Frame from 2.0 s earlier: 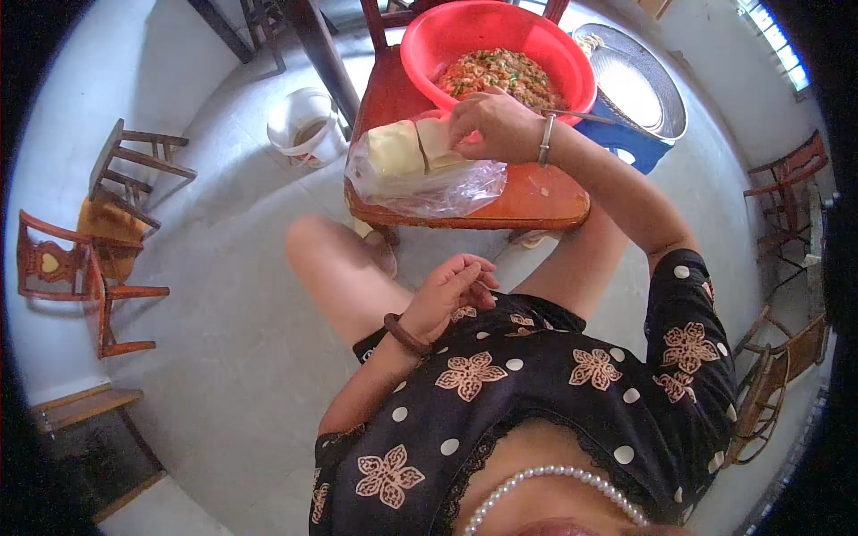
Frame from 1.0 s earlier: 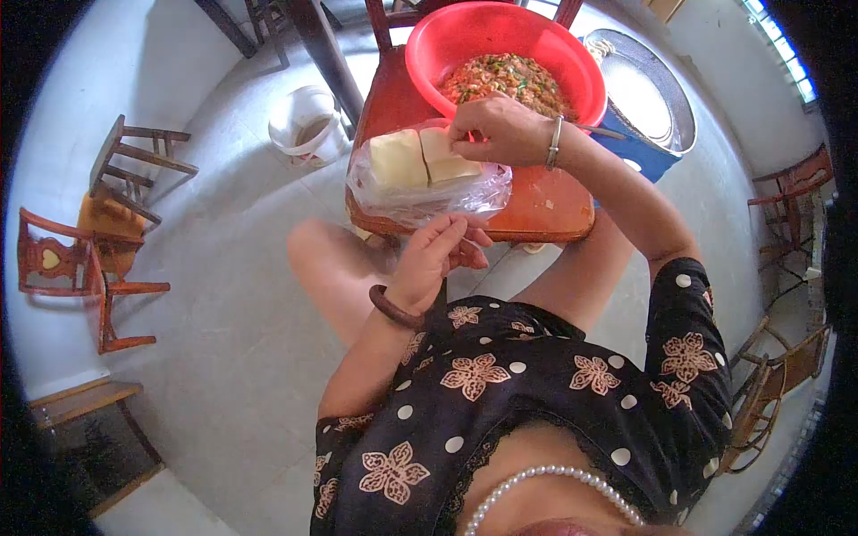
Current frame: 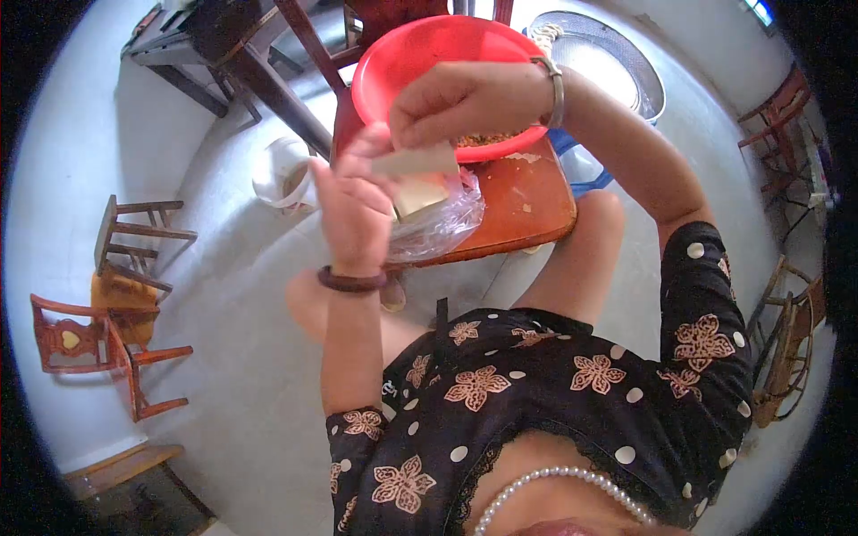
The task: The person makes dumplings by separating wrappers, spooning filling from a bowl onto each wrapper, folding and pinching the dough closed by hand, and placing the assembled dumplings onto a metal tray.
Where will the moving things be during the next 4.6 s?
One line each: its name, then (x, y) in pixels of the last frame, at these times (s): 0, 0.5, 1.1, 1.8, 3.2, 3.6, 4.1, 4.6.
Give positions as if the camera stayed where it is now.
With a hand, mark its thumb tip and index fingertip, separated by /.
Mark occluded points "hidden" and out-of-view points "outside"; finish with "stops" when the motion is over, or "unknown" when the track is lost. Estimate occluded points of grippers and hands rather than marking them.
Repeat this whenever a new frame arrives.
square dumpling wrapper: (416, 162) (472, 241) (480, 262) (492, 254) (500, 244) (501, 251) (488, 227) (470, 201)
long metal spoon: (532, 131) (532, 131) (520, 99) (438, 108) (514, 128) (536, 138) (548, 135) (519, 209)
left hand: (313, 155)/(375, 135) (472, 241)/(490, 229) (470, 249)/(496, 243) (487, 247)/(510, 241) (496, 241)/(520, 231) (495, 244)/(517, 238) (477, 213)/(499, 199) (436, 182)/(475, 170)
right hand: (407, 142)/(401, 151) (575, 197)/(564, 192) (550, 117)/(541, 103) (488, 133)/(461, 122) (547, 127)/(533, 129) (577, 154)/(563, 148) (585, 146)/(570, 140) (587, 232)/(569, 223)

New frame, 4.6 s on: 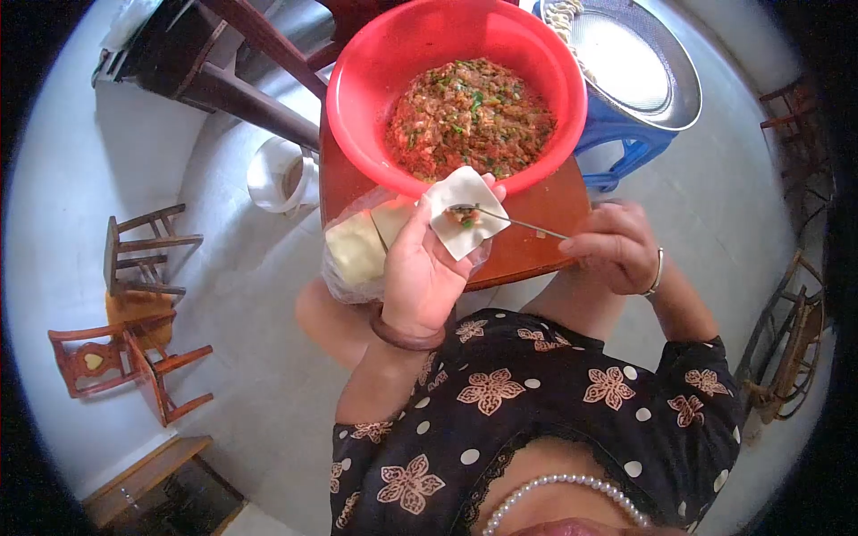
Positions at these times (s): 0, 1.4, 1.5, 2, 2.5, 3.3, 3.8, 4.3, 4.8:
square dumpling wrapper: (464, 212) (472, 239) (477, 241) (479, 250) (486, 257) (493, 245) (491, 269) (507, 263) (504, 260)
long metal spoon: (516, 222) (560, 189) (547, 158) (539, 154) stops
left hand: (425, 196)/(468, 174) (442, 226)/(473, 210) (453, 231)/(477, 213) (467, 246)/(485, 222) (466, 250)/(482, 229) (487, 260)/(499, 266) (495, 273)/(497, 260) (505, 274)/(484, 230) (492, 262)/(490, 256)
right hand: (590, 244)/(571, 237) (588, 221)/(575, 204) (585, 180)/(568, 165) (577, 218)/(577, 200) (520, 276)/(519, 269) (526, 261)/(517, 234) (506, 272)/(498, 255) (519, 269)/(511, 254) (508, 269)/(507, 250)

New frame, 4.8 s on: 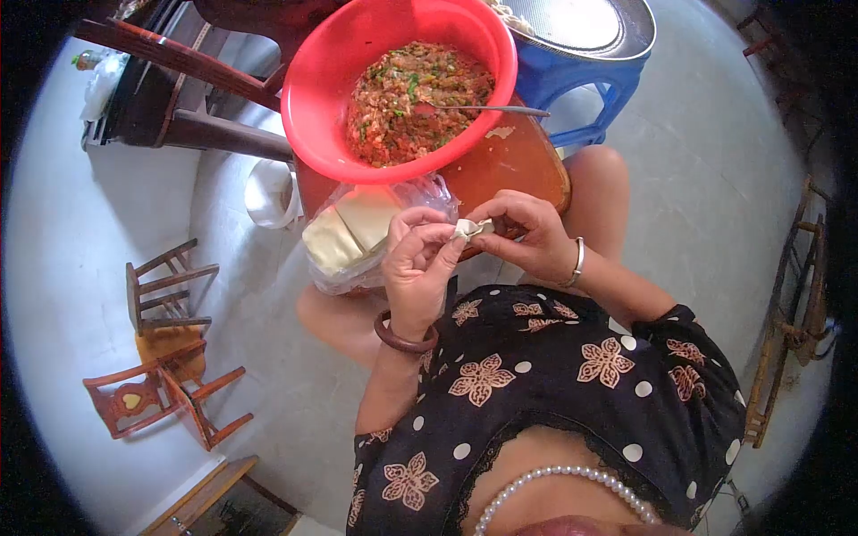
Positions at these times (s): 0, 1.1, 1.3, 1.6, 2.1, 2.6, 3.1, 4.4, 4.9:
square dumpling wrapper: (471, 230) (467, 225) (464, 232) (468, 238) (484, 228) outside outside hidden hidden
square dumpling wrapper: (369, 214) (369, 214) (369, 214) (369, 214) (369, 214) (369, 214) (369, 214) (369, 214) (361, 186)
left hand: (455, 236)/(452, 229) (460, 236)/(458, 220) (456, 232)/(455, 222) (462, 239)/(466, 229) (473, 241)/(473, 207) (398, 206)/(390, 169) (319, 193)/(322, 162) (274, 255)/(276, 241) (292, 266)/(298, 252)
right hand: (479, 240)/(473, 220) (480, 236)/(478, 225) (482, 240)/(482, 229) (483, 241)/(482, 224) (496, 231)/(494, 217) outside outside (389, 216)/(361, 198) (377, 190)/(375, 180)

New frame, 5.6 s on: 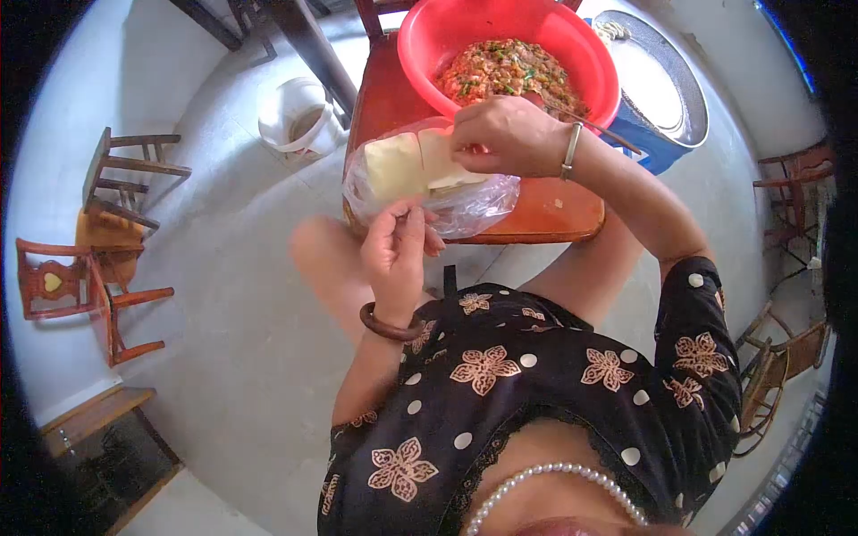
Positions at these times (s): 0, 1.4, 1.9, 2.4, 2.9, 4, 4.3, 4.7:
square dumpling wrapper: (448, 157) (478, 216) (534, 239) (527, 243) (509, 238) (504, 224) (492, 203) (501, 191)
long metal spoon: (590, 126) (590, 126) (590, 126) (598, 121) (544, 80) (586, 111) (613, 109) (577, 196)
left hand: (414, 213)/(423, 203) (404, 180)/(498, 164) (519, 221)/(532, 218) (532, 238)/(543, 217) (515, 221)/(528, 216) (504, 182)/(530, 178) (495, 172)/(515, 157) (506, 186)/(528, 149)
right hand: (468, 157)/(477, 153) (510, 171)/(495, 188) (564, 207)/(556, 212) (616, 138)/(610, 125) (555, 104)/(546, 87) (606, 115)/(595, 122) (667, 107)/(638, 117) (625, 244)/(610, 229)

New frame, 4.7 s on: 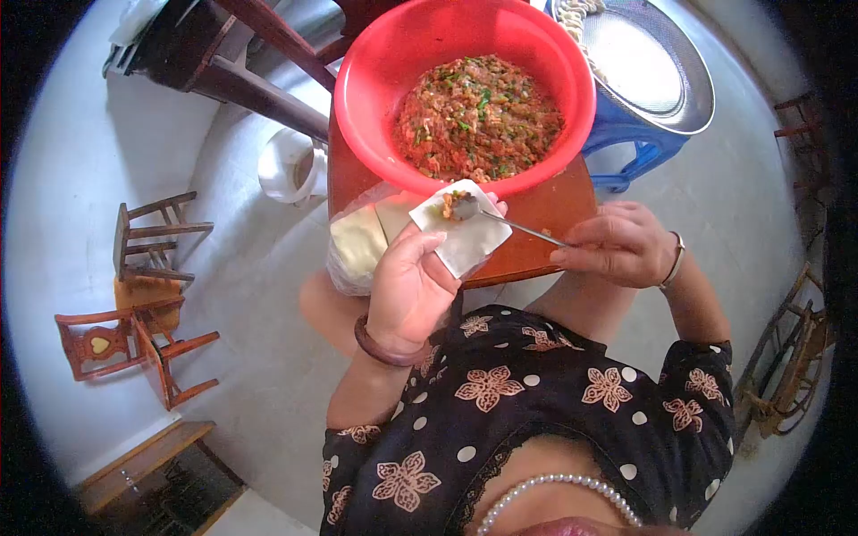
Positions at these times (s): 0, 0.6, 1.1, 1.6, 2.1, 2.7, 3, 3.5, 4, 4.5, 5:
square dumpling wrapper: (460, 228) (465, 242) (453, 240) (471, 249) (494, 261) (496, 248) (500, 248) (497, 255) (509, 260) (510, 259) (510, 247)
long metal spoon: (517, 226) (521, 252) (555, 164) (541, 139) stops
left hand: (442, 233)/(467, 186) (444, 247)/(478, 208) (438, 252)/(460, 207) (449, 233)/(477, 214) (485, 248)/(500, 231) (504, 258)/(502, 232) (497, 255)/(501, 245) (496, 265)/(501, 246) (505, 264)/(509, 249) (509, 266)/(506, 255) (515, 265)/(513, 245)
right hand: (589, 263)/(562, 253) (593, 276)/(567, 276) (602, 208)/(584, 192) (611, 184)/(617, 158) (521, 270)/(518, 262) (513, 250)/(510, 229) (516, 252)/(515, 237) (520, 260)/(517, 244) (529, 264)/(530, 254) (522, 268)/(524, 255) (520, 252)/(518, 248)

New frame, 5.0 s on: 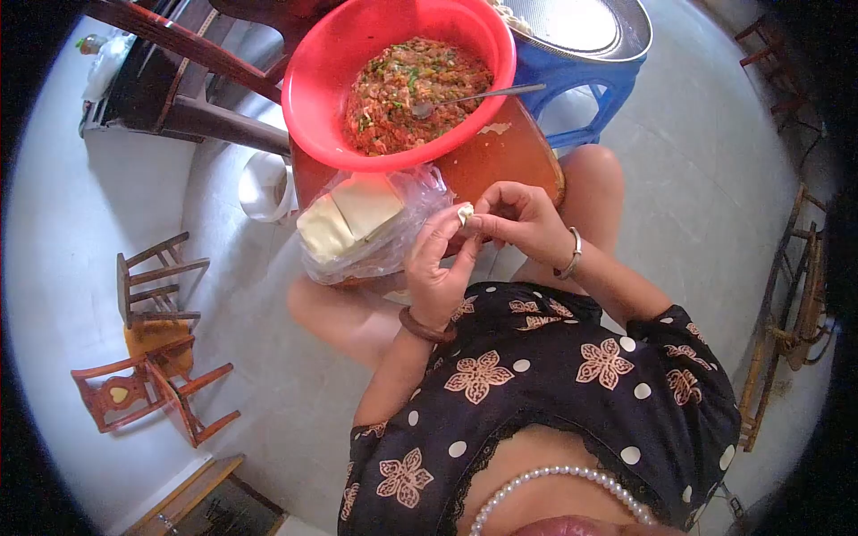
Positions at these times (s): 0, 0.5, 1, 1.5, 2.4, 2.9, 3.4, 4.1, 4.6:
square dumpling wrapper: (465, 216) (462, 216) (468, 213) (481, 232) (488, 226) (574, 105) (568, 33) hidden hidden
left hand: (476, 235)/(467, 212) (459, 226)/(461, 212) (457, 223)/(456, 217) (487, 240)/(474, 229) (486, 229)/(481, 231) (484, 228)/(489, 217) (492, 239)/(498, 236) (492, 264)/(497, 268) (504, 363)/(498, 356)
right hand: (476, 219)/(476, 216) (479, 224)/(472, 208) (476, 218)/(481, 219) (493, 232)/(489, 233) (503, 241)/(503, 232) (582, 109)/(582, 107) (568, 31)/(572, 36) (503, 102)/(487, 85) (401, 230)/(380, 219)

